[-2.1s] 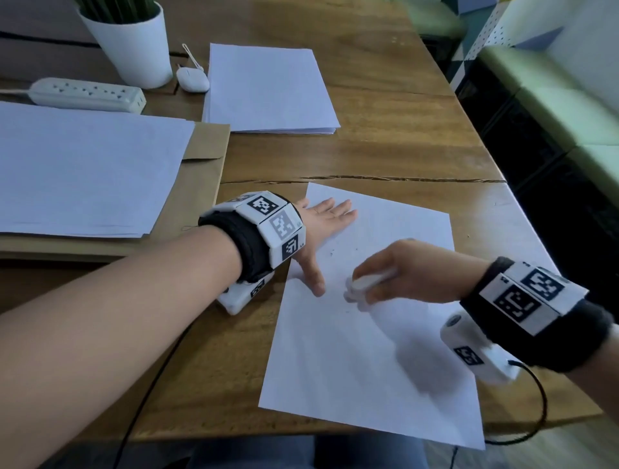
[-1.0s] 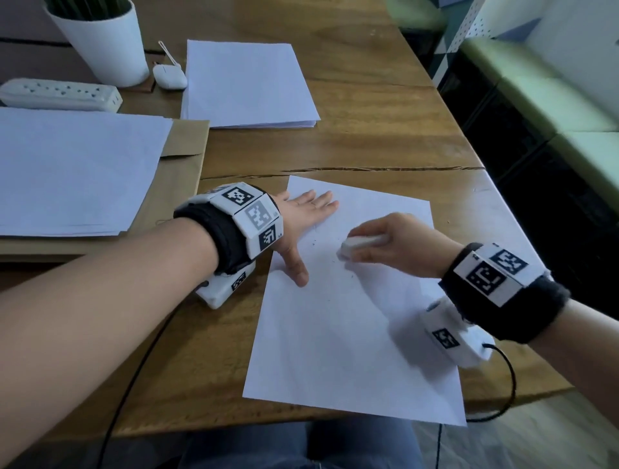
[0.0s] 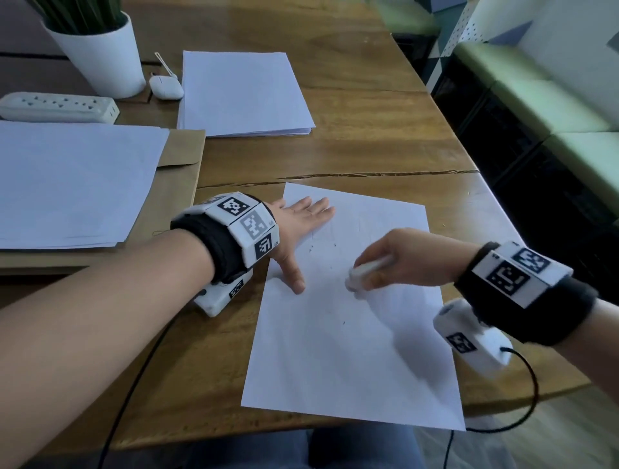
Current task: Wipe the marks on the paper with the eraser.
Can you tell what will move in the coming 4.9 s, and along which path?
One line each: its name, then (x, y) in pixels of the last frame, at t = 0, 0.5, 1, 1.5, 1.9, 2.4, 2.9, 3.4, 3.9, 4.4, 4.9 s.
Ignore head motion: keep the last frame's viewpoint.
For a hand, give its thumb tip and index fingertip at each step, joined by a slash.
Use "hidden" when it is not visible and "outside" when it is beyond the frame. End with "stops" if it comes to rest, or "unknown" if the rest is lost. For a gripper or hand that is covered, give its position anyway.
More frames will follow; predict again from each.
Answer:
white eraser: (366, 272) (348, 233) (347, 225) (335, 251) (325, 244) (343, 288) (362, 292) (349, 324) (308, 260) (335, 225) (443, 211)
left hand: (301, 290)/(332, 204) (301, 289)/(333, 203) (302, 289)/(334, 202) (301, 290)/(333, 203) (301, 290)/(331, 201) (302, 289)/(332, 203) (302, 285)/(332, 205) (290, 213)/(322, 197) (277, 211)/(318, 195) (269, 207)/(318, 196) (299, 228)/(319, 197)
right hand: (357, 284)/(347, 273) (336, 245)/(332, 232) (333, 234)/(336, 222) (323, 266)/(324, 256) (312, 255)/(311, 244) (331, 307)/(326, 299) (350, 306)/(352, 300) (339, 293)/(318, 331) (309, 234)/(287, 253) (341, 206)/(319, 215) (453, 208)/(424, 214)

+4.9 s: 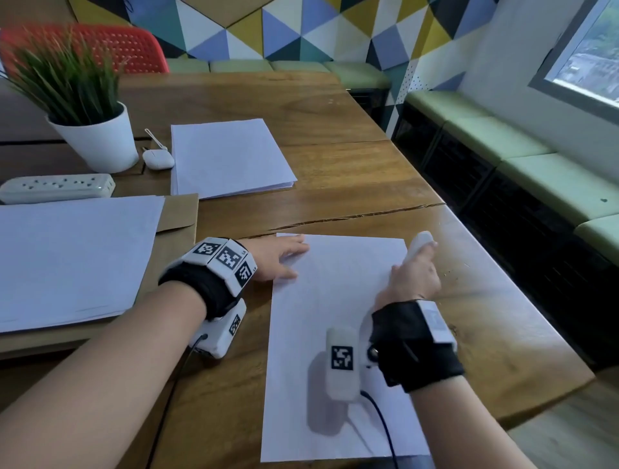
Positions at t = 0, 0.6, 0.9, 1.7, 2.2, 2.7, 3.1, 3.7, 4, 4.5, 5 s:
white eraser: (420, 245) (420, 272) (421, 287) (334, 312) (414, 244) (310, 241) (301, 249) (304, 242) stops
left hand: (294, 274)/(308, 243) (299, 298)/(309, 241) (298, 297)/(308, 241) (296, 298)/(308, 242) (299, 301)/(295, 233) (297, 309)/(290, 233) (297, 308)/(288, 231) (297, 308)/(283, 231) stops
right hand: (428, 241)/(404, 249) (423, 252)/(400, 261) (425, 267)/(402, 277) (331, 288)/(311, 309) (415, 226)/(398, 239) (301, 247)/(313, 255) (292, 253)/(302, 262) (302, 245)/(318, 250) (301, 247)/(317, 250) (284, 252)/(297, 251) (286, 249)/(291, 247)

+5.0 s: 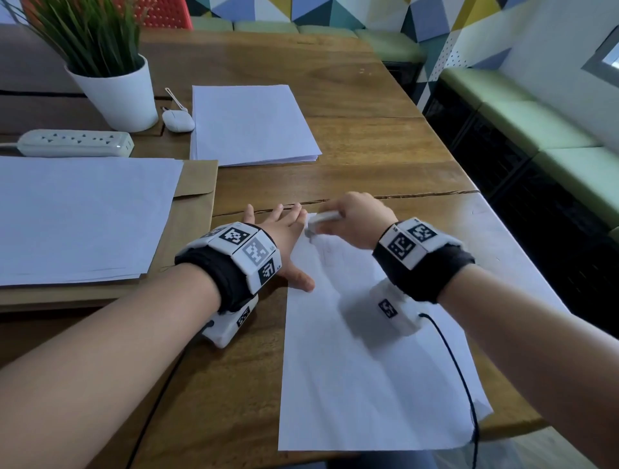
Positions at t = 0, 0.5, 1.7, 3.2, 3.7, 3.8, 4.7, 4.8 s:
white eraser: (321, 220) (353, 244) (389, 261) (326, 275) (371, 275) (386, 269) (314, 261) (332, 276)
white paper sheet with faint marks: (373, 322) (373, 322) (411, 301) (394, 280) (397, 290) (397, 290) (400, 312) (400, 312)
left hand: (315, 287)/(302, 207) (315, 291)/(301, 208) (307, 319)/(288, 259) (297, 313)/(325, 226) (288, 312)/(330, 231) (287, 307)/(335, 238) (297, 306)/(335, 230) (299, 305)/(334, 227)
right hand: (307, 226)/(312, 224) (341, 251)/(342, 250) (393, 248)/(388, 268) (324, 270)/(339, 278) (361, 274)/(375, 285) (374, 270)/(390, 281) (320, 264)/(300, 263) (337, 276)/(323, 278)

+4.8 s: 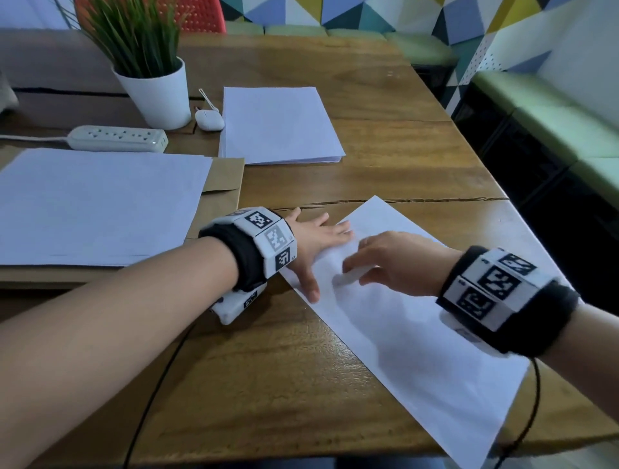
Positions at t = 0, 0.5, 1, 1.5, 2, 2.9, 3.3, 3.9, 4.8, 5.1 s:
white eraser: (350, 276) (333, 258) (348, 278) (348, 273) (330, 275) (354, 250) (349, 261) (355, 251) (361, 279) (363, 266)
left hand: (316, 303)/(354, 228) (314, 306)/(356, 238) (315, 306)/(355, 231) (312, 306)/(353, 230) (312, 307)/(353, 229) (312, 307)/(353, 228) (312, 306)/(351, 227) (312, 306)/(351, 228) (313, 306)/(352, 228) (334, 301)/(355, 226)
right hand: (356, 276)/(341, 278) (342, 260)/(320, 263) (350, 280)/(335, 281) (338, 275)/(344, 283) (325, 272)/(330, 280) (341, 254)/(348, 263) (337, 268)/(344, 274) (341, 262)/(347, 266) (351, 289)/(343, 285) (358, 275)/(355, 273)

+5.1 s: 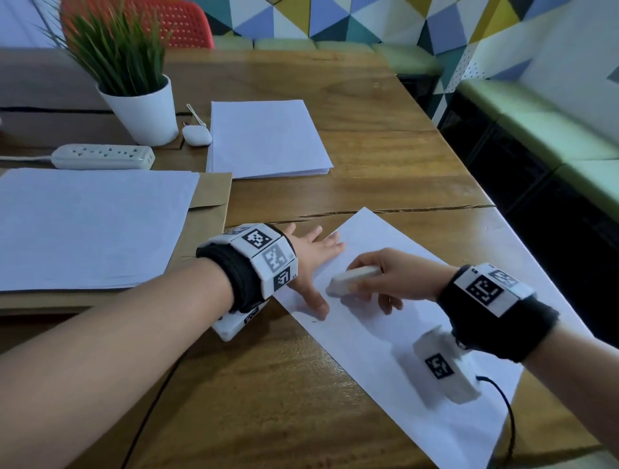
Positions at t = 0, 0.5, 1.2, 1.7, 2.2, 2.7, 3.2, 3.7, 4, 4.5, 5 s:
white eraser: (352, 278) (347, 276) (352, 304) (345, 261) (351, 274) (368, 295) (356, 266) (408, 308) (370, 324) (340, 278) (341, 257)
white paper sheet with faint marks: (411, 329) (411, 329) (411, 329) (411, 329) (411, 329) (411, 329) (411, 329) (401, 333) (377, 339) (374, 334) (374, 334)
left hand: (323, 315)/(344, 238) (321, 321)/(344, 239) (322, 320)/(342, 238) (323, 321)/(343, 238) (323, 320)/(343, 237) (322, 322)/(342, 239) (322, 321)/(342, 238) (321, 310)/(342, 240) (308, 263)/(310, 224) (322, 295)/(319, 226) (321, 304)/(320, 225)
right hand: (347, 288)/(344, 286) (341, 281)/(338, 280) (348, 316)/(344, 317) (339, 271)/(335, 269) (349, 283)/(339, 276) (362, 303)/(351, 299) (350, 272)/(340, 263) (410, 309)/(388, 286) (374, 318)/(376, 335) (335, 278)/(349, 285) (344, 247)/(358, 255)

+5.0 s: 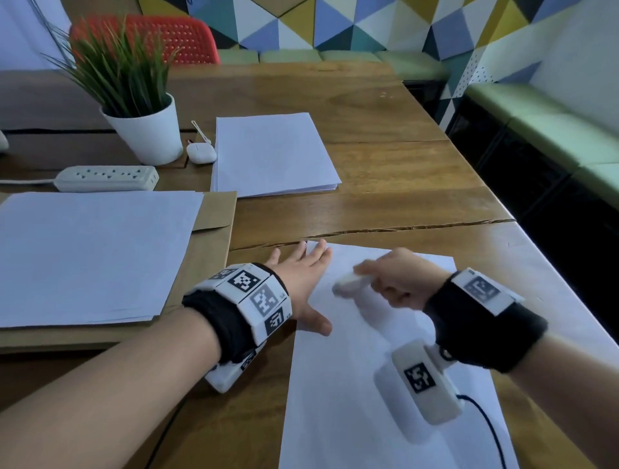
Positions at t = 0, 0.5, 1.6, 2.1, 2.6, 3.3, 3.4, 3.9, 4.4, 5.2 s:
white eraser: (353, 282) (377, 294) (347, 362) (343, 279) (341, 253) (420, 249) (373, 258) (379, 315) (302, 310) (499, 259)
left hand: (332, 334)/(330, 246) (334, 340)/(339, 250) (311, 296)/(329, 246) (311, 347)/(323, 234) (308, 347)/(292, 247) (331, 335)/(362, 333) (334, 345)/(367, 333) (315, 400)/(377, 354) (374, 403)/(404, 376) (341, 392)/(393, 379)
right hand: (355, 270)/(371, 280) (375, 282)/(393, 289) (337, 334)/(322, 367) (348, 264)/(325, 276) (349, 242)/(328, 249) (432, 240)/(403, 241) (382, 243)/(354, 251) (377, 288)/(351, 310) (299, 286)/(283, 319) (514, 252)/(482, 250)

